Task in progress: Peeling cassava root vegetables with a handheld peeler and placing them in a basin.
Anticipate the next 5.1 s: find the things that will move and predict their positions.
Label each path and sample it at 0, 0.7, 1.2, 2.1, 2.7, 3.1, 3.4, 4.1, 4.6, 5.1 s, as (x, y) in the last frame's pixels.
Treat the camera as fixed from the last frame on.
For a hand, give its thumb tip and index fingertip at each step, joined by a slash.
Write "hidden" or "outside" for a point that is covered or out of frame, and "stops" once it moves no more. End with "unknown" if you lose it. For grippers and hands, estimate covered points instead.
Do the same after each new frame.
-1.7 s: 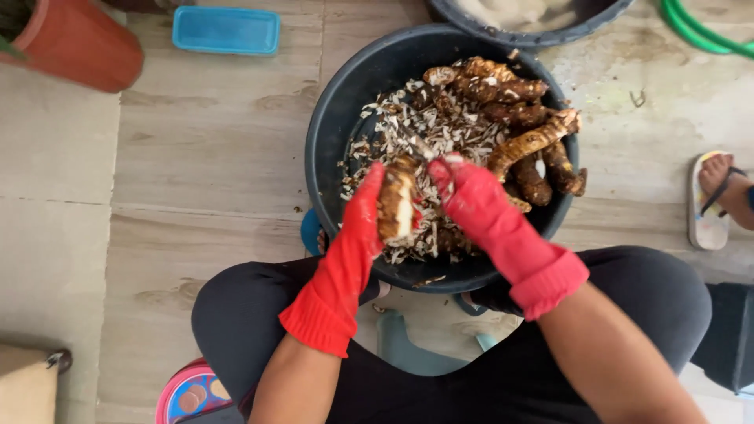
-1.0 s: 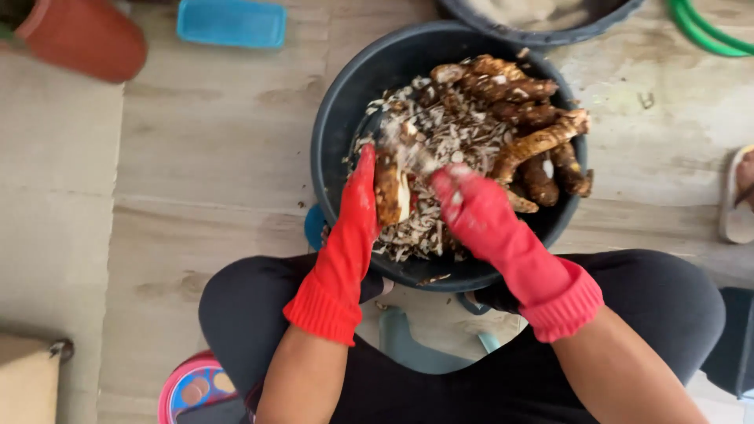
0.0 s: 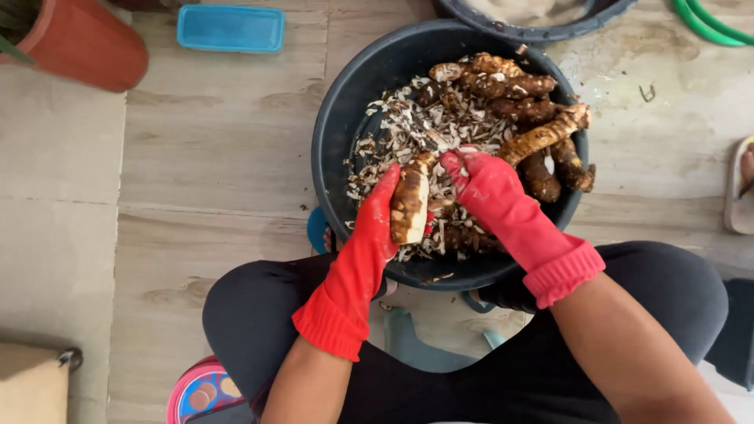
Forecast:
partly peeled cassava root: (411, 200) (397, 190) (408, 182) (402, 197) (412, 200) (399, 184) (400, 182) (414, 191) (423, 197) (380, 180)
metal handheld peeler: (438, 141) (423, 153) (447, 132) (428, 144) (434, 139) (399, 171) (439, 135) (447, 126) (445, 128) (380, 204)
left hand: (388, 168)/(419, 177) (382, 167)/(395, 192) (399, 165)/(409, 159) (377, 164)/(400, 170) (395, 169)/(409, 160) (389, 159)/(404, 170) (379, 159)/(400, 149) (402, 168)/(418, 144) (419, 173)/(425, 147) (353, 203)/(339, 192)
right hand: (440, 168)/(439, 178) (432, 183)/(438, 192) (460, 171)/(459, 176) (434, 179)/(433, 187) (440, 160)/(445, 158) (425, 192)/(428, 211) (440, 166)/(447, 164) (456, 147)/(455, 154) (462, 157)/(472, 159) (423, 204)/(420, 212)

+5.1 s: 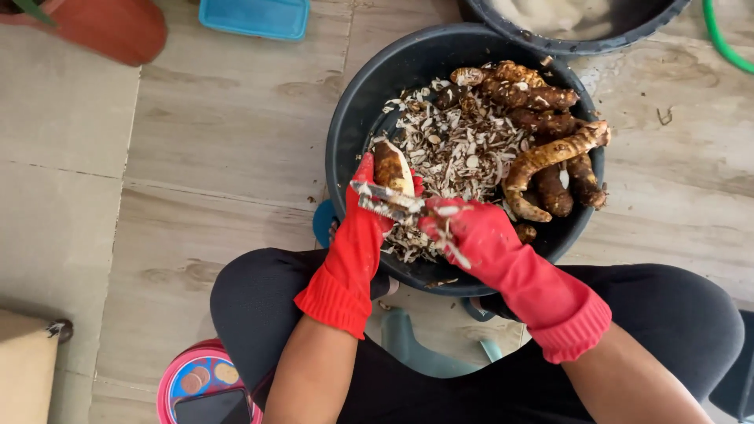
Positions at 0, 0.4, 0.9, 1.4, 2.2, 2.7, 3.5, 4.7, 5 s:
partly peeled cassava root: (392, 178) (416, 184) (431, 194) (442, 199) (422, 184) (416, 181) (431, 188) (433, 182) (417, 167)
metal handheld peeler: (395, 201) (446, 152) (459, 138) (464, 136) (474, 127) (419, 175) (453, 144) (459, 142) (416, 183)
left hand: (363, 198)/(349, 186) (391, 147)/(413, 163) (414, 162)/(430, 156) (442, 170)/(450, 154) (417, 151)/(427, 145) (402, 150)/(426, 165) (432, 161)/(435, 147) (423, 154)/(425, 142) (404, 163)/(410, 145)
right hand: (439, 205)/(434, 213) (472, 179)/(465, 178) (465, 173)/(457, 185) (465, 180)/(456, 200) (483, 157)/(472, 165) (447, 199)/(446, 206) (482, 179)/(480, 180) (448, 200)/(450, 191) (450, 203)/(449, 196)

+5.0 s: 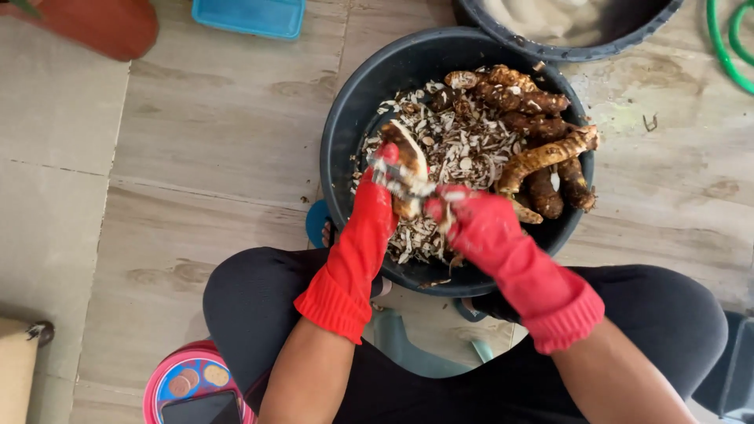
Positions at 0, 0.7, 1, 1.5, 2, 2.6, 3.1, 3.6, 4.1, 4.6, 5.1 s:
partly peeled cassava root: (408, 168) (431, 184) (415, 173) (432, 191) (429, 200) (407, 172) (414, 174) (418, 183) (404, 172) (430, 140) (429, 161)
metal handheld peeler: (406, 184) (459, 132) (435, 141) (442, 142) (438, 147) (416, 171) (448, 146) (424, 152) (443, 140) (446, 171) (441, 168)
left hand: (395, 164)/(401, 146) (438, 168)/(435, 146) (409, 152)/(416, 143) (425, 165)/(436, 157) (430, 174)/(438, 165) (396, 148)/(411, 142) (380, 147)/(422, 156) (406, 139)/(418, 174) (391, 143)/(401, 150) (407, 122)/(417, 128) (412, 135)/(421, 134)
right hand: (440, 204)/(439, 197) (466, 168)/(466, 168) (462, 179)/(454, 181) (448, 189)/(452, 174) (454, 177)/(457, 173) (438, 195)/(437, 206) (458, 189)/(456, 181) (457, 188)/(444, 180) (473, 181)/(464, 189) (477, 198)/(472, 191) (456, 199)/(464, 182)

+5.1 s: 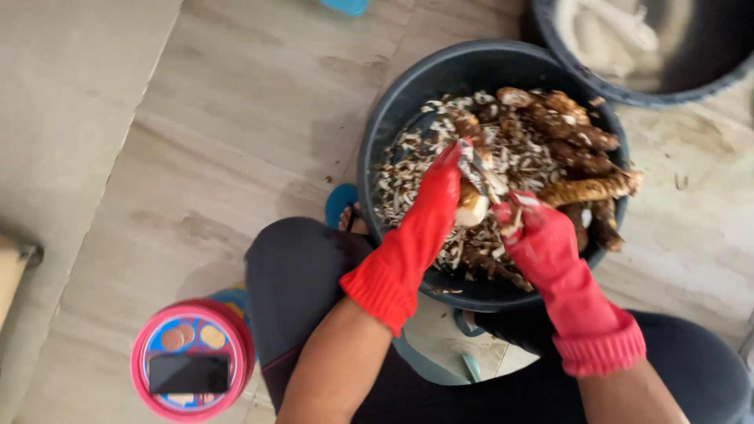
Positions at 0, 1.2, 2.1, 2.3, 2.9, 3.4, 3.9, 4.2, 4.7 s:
partly peeled cassava root: (474, 171) (466, 201) (463, 196) (479, 221) (478, 218) (476, 219) (460, 185) (479, 174) (449, 181)
metal handheld peeler: (482, 180) (492, 172) (493, 189) (534, 157) (542, 153) (540, 148) (480, 168) (512, 155) (474, 166)
left hand: (464, 142)/(470, 142) (465, 166)/(474, 188) (461, 163)/(472, 195) (481, 177)/(493, 205) (476, 165)/(502, 198) (477, 178)/(493, 214) (451, 147)/(481, 175) (472, 132)/(492, 161) (440, 147)/(455, 159)
right hand: (492, 214)/(501, 199) (493, 215)/(499, 224) (512, 220)/(516, 225) (529, 196)/(528, 212) (537, 186)/(532, 213) (523, 196)/(513, 202) (501, 211)/(505, 197) (513, 194)/(519, 191) (493, 212)/(497, 194)

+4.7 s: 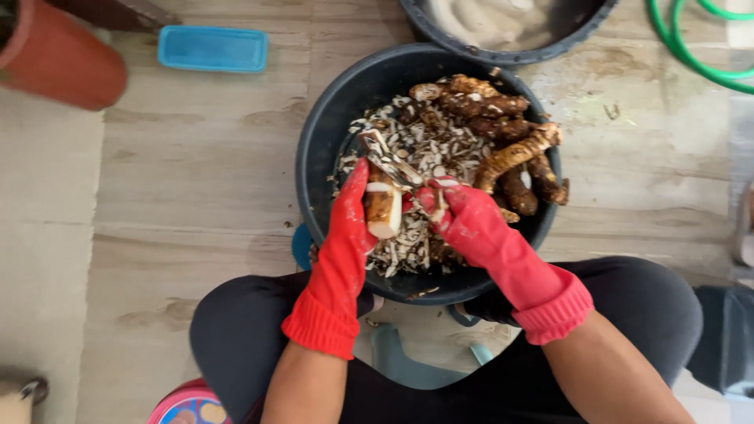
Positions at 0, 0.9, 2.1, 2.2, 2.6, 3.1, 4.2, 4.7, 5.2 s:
partly peeled cassava root: (382, 188) (392, 192) (378, 185) (384, 191) (385, 195) (392, 192) (395, 187) (398, 188) (382, 181)
metal handheld peeler: (396, 168) (390, 181) (394, 191) (408, 169) (406, 186) (427, 156) (389, 180) (385, 189) (415, 161)
left hand: (360, 161)/(381, 167) (386, 173)/(404, 185) (366, 158)/(396, 175) (364, 161)/(393, 178) (365, 160)/(396, 187) (381, 170)/(405, 187) (380, 179)/(402, 183) (376, 187)/(393, 191) (371, 162)/(395, 165)
right hand: (427, 205)/(427, 186) (421, 214)/(418, 203) (433, 213)/(436, 218) (434, 206)/(439, 214) (434, 208)/(434, 203) (456, 178)/(448, 177) (429, 226)/(421, 212) (425, 223)/(428, 219) (439, 192)/(430, 195)

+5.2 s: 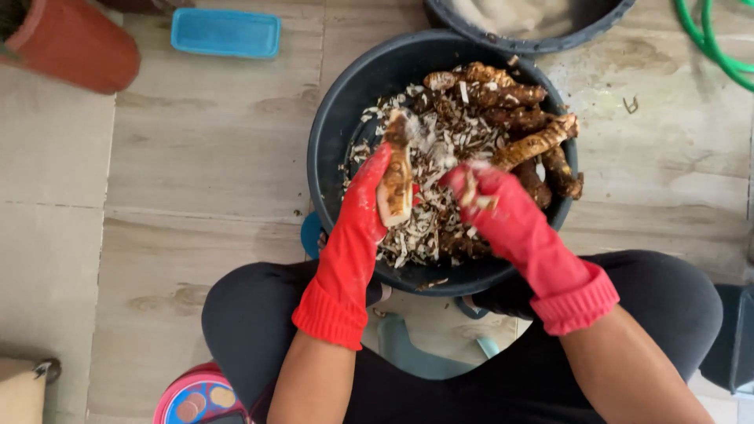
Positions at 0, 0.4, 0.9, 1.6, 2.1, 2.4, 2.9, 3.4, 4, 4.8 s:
partly peeled cassava root: (396, 171) (407, 179) (411, 183) (402, 168) (395, 170) (394, 168) (401, 175) (405, 175) (399, 171) (393, 168)
metal handheld peeler: (431, 151) (412, 158) (406, 165) (394, 197) (439, 137) (405, 176) (408, 173) (425, 157) (447, 144) (413, 176)
left hand: (386, 150)/(410, 155) (389, 163)/(413, 164) (415, 174)/(429, 187) (389, 157)/(406, 173) (389, 157)/(400, 156) (369, 158)/(410, 161) (384, 152)/(419, 136) (391, 156)/(404, 155) (405, 165)/(383, 128) (408, 185)/(380, 133)
right hand: (454, 184)/(444, 187) (438, 212)/(435, 194) (465, 189)/(458, 198) (434, 233)/(432, 218) (463, 169)/(453, 182) (435, 215)/(436, 208) (442, 207)/(442, 217) (448, 194)/(443, 196) (458, 182)/(451, 187) (440, 203)/(447, 220)

